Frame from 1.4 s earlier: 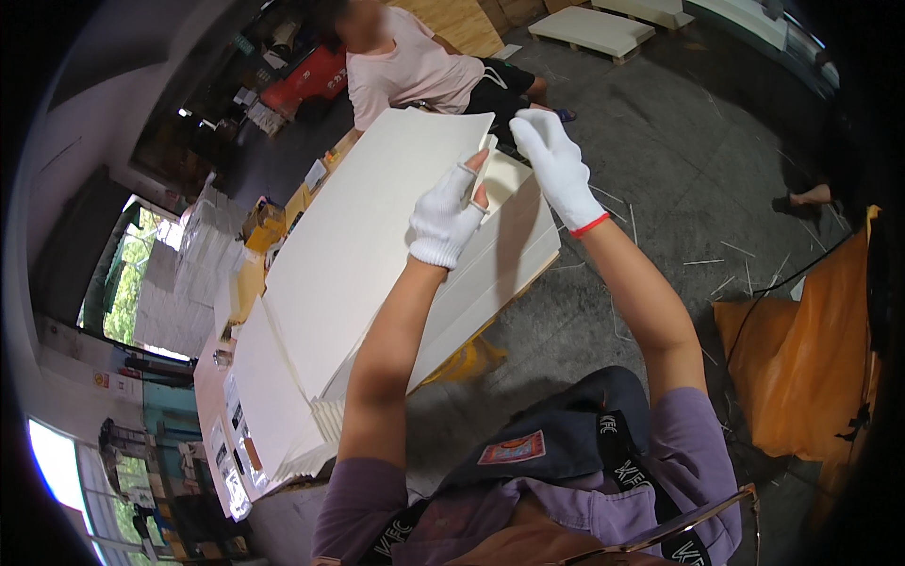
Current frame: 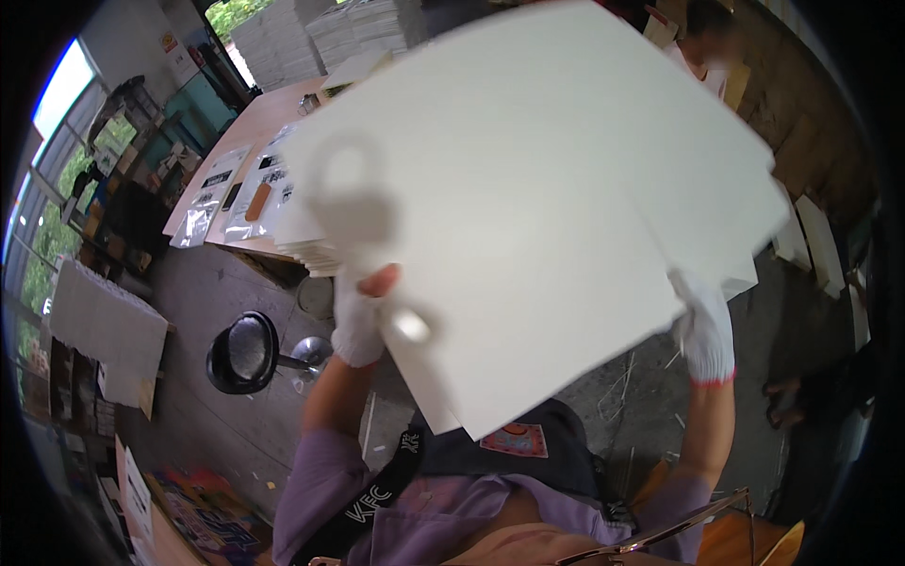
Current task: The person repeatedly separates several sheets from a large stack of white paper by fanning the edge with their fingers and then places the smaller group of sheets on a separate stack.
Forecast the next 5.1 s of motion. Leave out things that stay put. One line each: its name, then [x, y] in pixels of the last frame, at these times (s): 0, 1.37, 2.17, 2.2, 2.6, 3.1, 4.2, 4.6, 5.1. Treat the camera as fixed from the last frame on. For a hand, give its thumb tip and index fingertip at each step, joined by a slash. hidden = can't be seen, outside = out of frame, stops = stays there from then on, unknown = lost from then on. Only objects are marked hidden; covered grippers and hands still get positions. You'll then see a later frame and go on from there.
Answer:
bundle of white paper sheets: [530, 212] [388, 168] stops
bundle of white paper sheets: hidden [625, 200] [630, 184] [631, 183] [638, 184] stops
left hand: [379, 264]/[388, 249] [465, 345]/[473, 333] [700, 236]/[704, 229] [701, 236]/[706, 229] [713, 248]/[722, 232] [726, 245]/[729, 225] [722, 253]/[727, 236] stops
right hand: [677, 274]/[668, 255] [651, 320]/[640, 322] [739, 254]/[748, 259] [740, 249]/[749, 254] [755, 233]/[739, 244] [756, 237]/[741, 242] stops

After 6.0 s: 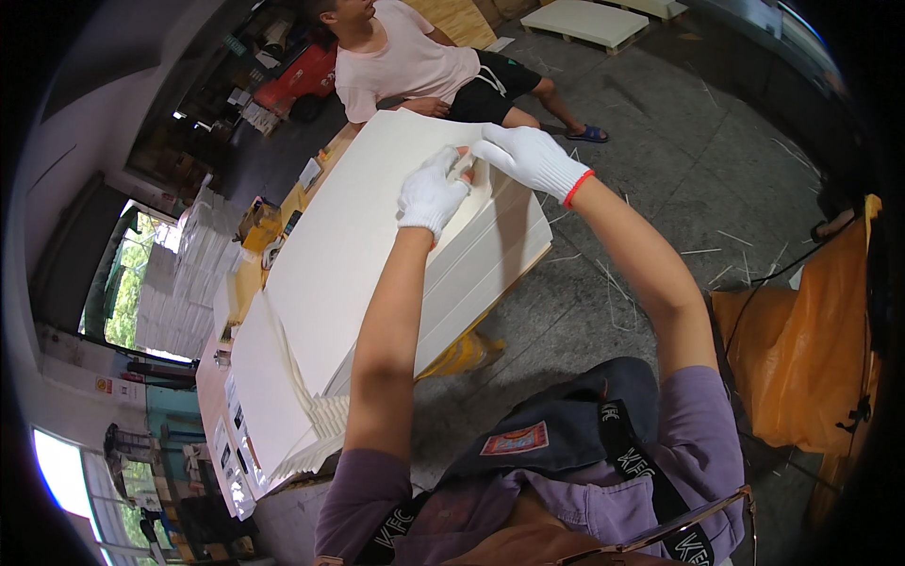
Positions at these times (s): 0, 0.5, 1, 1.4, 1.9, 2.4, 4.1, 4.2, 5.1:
left hand: [468, 177]/[460, 157] [472, 188]/[466, 164] [477, 193]/[470, 160] [462, 183]/[467, 157] [470, 188]/[471, 163] [479, 194]/[478, 163] [469, 189]/[473, 166] [473, 193]/[475, 169] [482, 194]/[476, 168]

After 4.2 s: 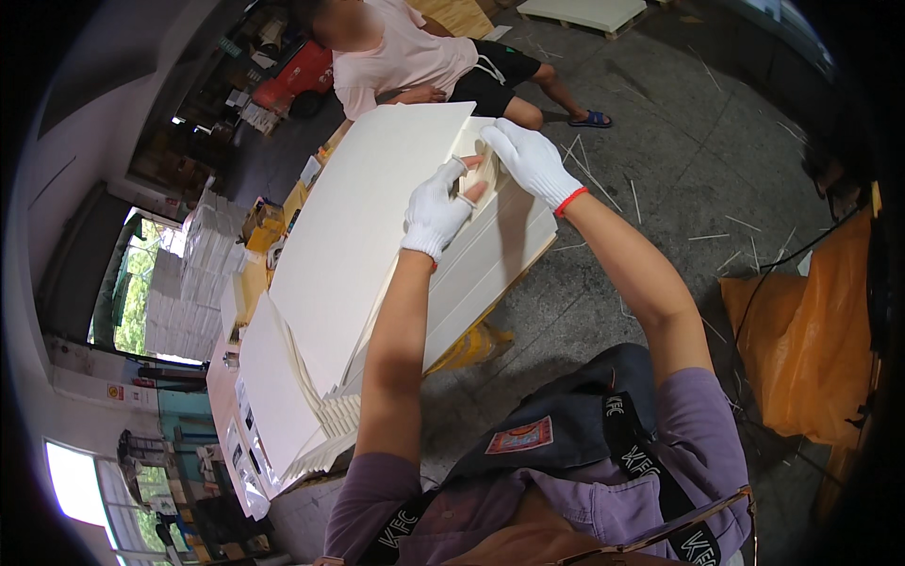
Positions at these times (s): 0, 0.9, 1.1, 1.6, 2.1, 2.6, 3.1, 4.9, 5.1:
bundle of white paper sheets: [356, 233] [357, 232] [358, 231] [359, 230] [357, 231] [368, 250] [428, 299] [268, 392] [268, 392]
left hand: [476, 184]/[476, 159] [484, 185]/[477, 158] [479, 182]/[476, 159] [485, 187]/[482, 158] [472, 189]/[466, 149] [422, 357]/[434, 343] [364, 384]/[369, 367] [437, 423]/[440, 405] [444, 325]/[450, 310]
right hand: [487, 133]/[489, 131] [488, 134]/[493, 135] [488, 133]/[493, 135] [489, 136]/[498, 140] [486, 140]/[479, 141] [430, 236]/[429, 234] [578, 244]/[564, 238] [492, 259]/[497, 272] [542, 124]/[547, 129]

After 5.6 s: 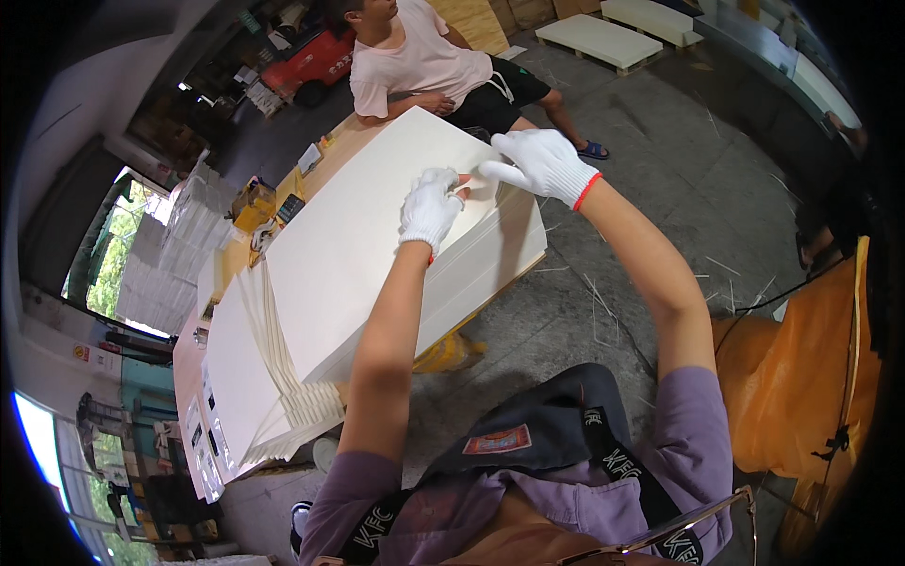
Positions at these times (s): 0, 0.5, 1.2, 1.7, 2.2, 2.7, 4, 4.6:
left hand: [462, 194]/[464, 180] [480, 198]/[473, 174] [478, 196]/[476, 169] [482, 197]/[478, 177] [478, 193]/[477, 171] [485, 203]/[483, 176] stops
right hand: [487, 165]/[512, 156] [495, 144]/[501, 152] [496, 149]/[498, 150] [496, 150]/[500, 150] [495, 148]/[501, 150] [497, 156]/[494, 147] [500, 145]/[498, 150] [499, 149]/[500, 151]

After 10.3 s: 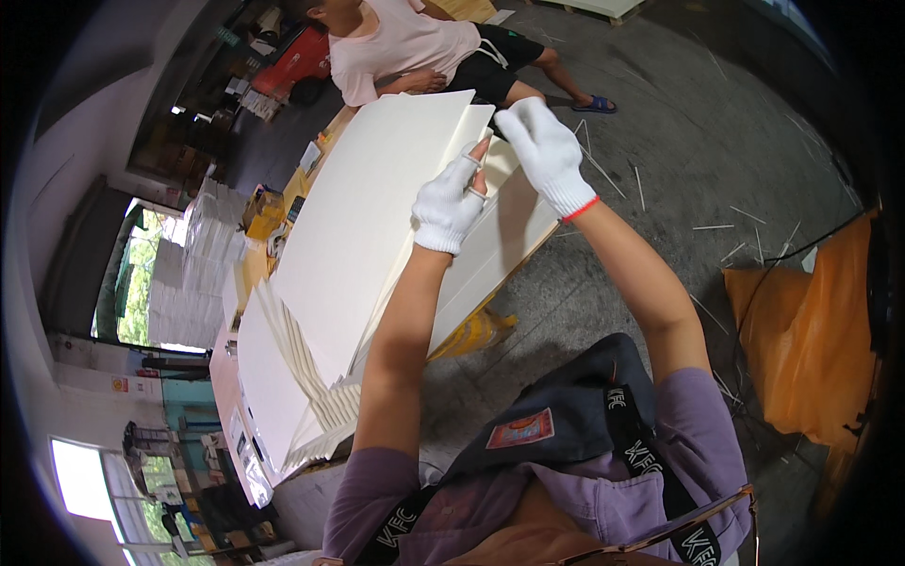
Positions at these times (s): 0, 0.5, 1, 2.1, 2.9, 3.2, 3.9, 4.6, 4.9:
bundle of white paper sheets: [359, 224] [354, 240] [408, 313] [263, 393] [266, 382] stops
bundle of white paper sheets: hidden hidden [291, 292] [291, 292] [291, 292] [291, 292] [366, 234] stops
left hand: [482, 177]/[483, 144] [419, 343]/[427, 334] [360, 372]/[392, 347] [297, 423]/[297, 419] [426, 424]/[430, 414] [445, 281]/[451, 265] [471, 182]/[473, 162] [468, 178]/[465, 155] [479, 185]/[474, 160]
right hand: [502, 120]/[508, 118] [398, 243]/[398, 244] [564, 267]/[556, 258] [293, 381]/[310, 369] [454, 280]/[457, 285] [519, 135]/[546, 132] [474, 127]/[498, 135] [484, 128]/[497, 137] [487, 128]/[497, 133]

